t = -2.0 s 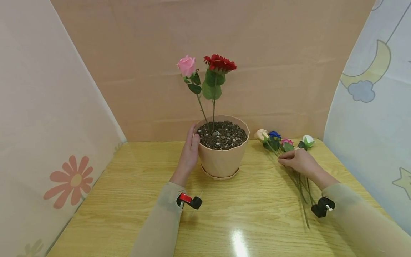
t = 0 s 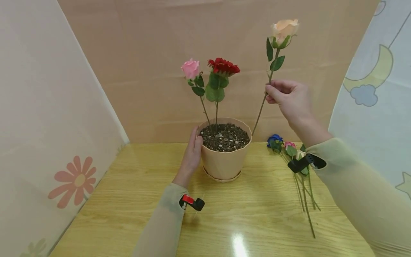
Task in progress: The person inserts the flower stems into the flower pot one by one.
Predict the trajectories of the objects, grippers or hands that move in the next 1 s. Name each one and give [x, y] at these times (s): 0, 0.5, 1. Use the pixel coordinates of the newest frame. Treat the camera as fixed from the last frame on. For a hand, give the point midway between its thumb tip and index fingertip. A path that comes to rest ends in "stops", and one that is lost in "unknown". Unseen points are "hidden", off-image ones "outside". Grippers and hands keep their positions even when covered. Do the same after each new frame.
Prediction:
peach rose: [271, 75] [254, 78] [245, 85]
right hand: [270, 85] [253, 89] [245, 96]

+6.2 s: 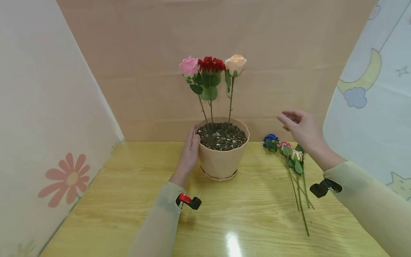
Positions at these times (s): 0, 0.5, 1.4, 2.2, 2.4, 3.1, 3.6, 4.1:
magenta rose: [287, 156] [287, 156] [287, 156] [288, 157] [287, 155] [290, 140] [291, 121] [287, 97]
right hand: [284, 114] [302, 135] [294, 171] [294, 174] [296, 174] [292, 153] [290, 131] [285, 109]

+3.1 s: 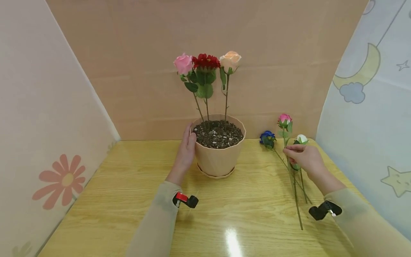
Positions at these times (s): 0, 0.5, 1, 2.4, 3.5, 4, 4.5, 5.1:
magenta rose: [284, 138] [286, 119] [281, 95] [247, 81] [236, 91] [232, 93] stops
right hand: [289, 150] [286, 127] [281, 106] [247, 94] [239, 106] [237, 108] stops

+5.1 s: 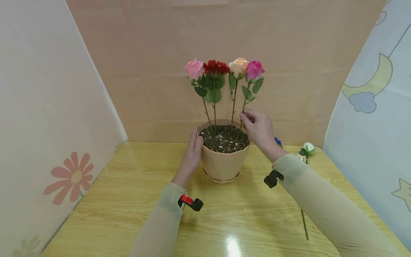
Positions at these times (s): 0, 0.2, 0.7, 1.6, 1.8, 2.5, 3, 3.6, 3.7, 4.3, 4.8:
right hand: [244, 113] [244, 113] [243, 116] [245, 116] [245, 117] [245, 119] [243, 119] [246, 118] [247, 117] [258, 116] [281, 123]

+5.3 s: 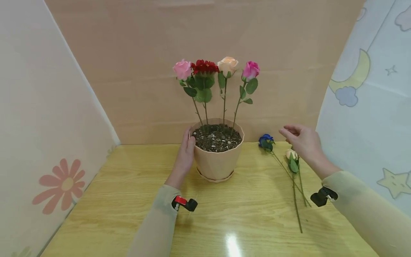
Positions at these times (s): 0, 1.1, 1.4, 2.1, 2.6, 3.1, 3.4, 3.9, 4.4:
white rose: [300, 171] [300, 171] [300, 171] [300, 171] [301, 164] [304, 156] [303, 147] [296, 131] [291, 119]
right hand: [286, 128] [304, 158] [306, 166] [306, 174] [306, 174] [310, 166] [307, 158] [296, 148] [286, 140]

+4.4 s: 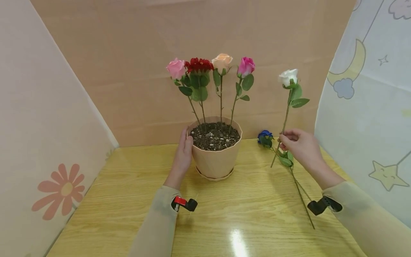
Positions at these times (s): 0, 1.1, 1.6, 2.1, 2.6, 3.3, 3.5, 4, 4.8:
white rose: [287, 114] [277, 82] [258, 69] [225, 78] [205, 87] [202, 90] [202, 91] [200, 95] [199, 94]
right hand: [284, 136] [270, 109] [252, 99] [224, 106] [207, 108] [206, 109] [205, 110] [203, 114] [202, 113]

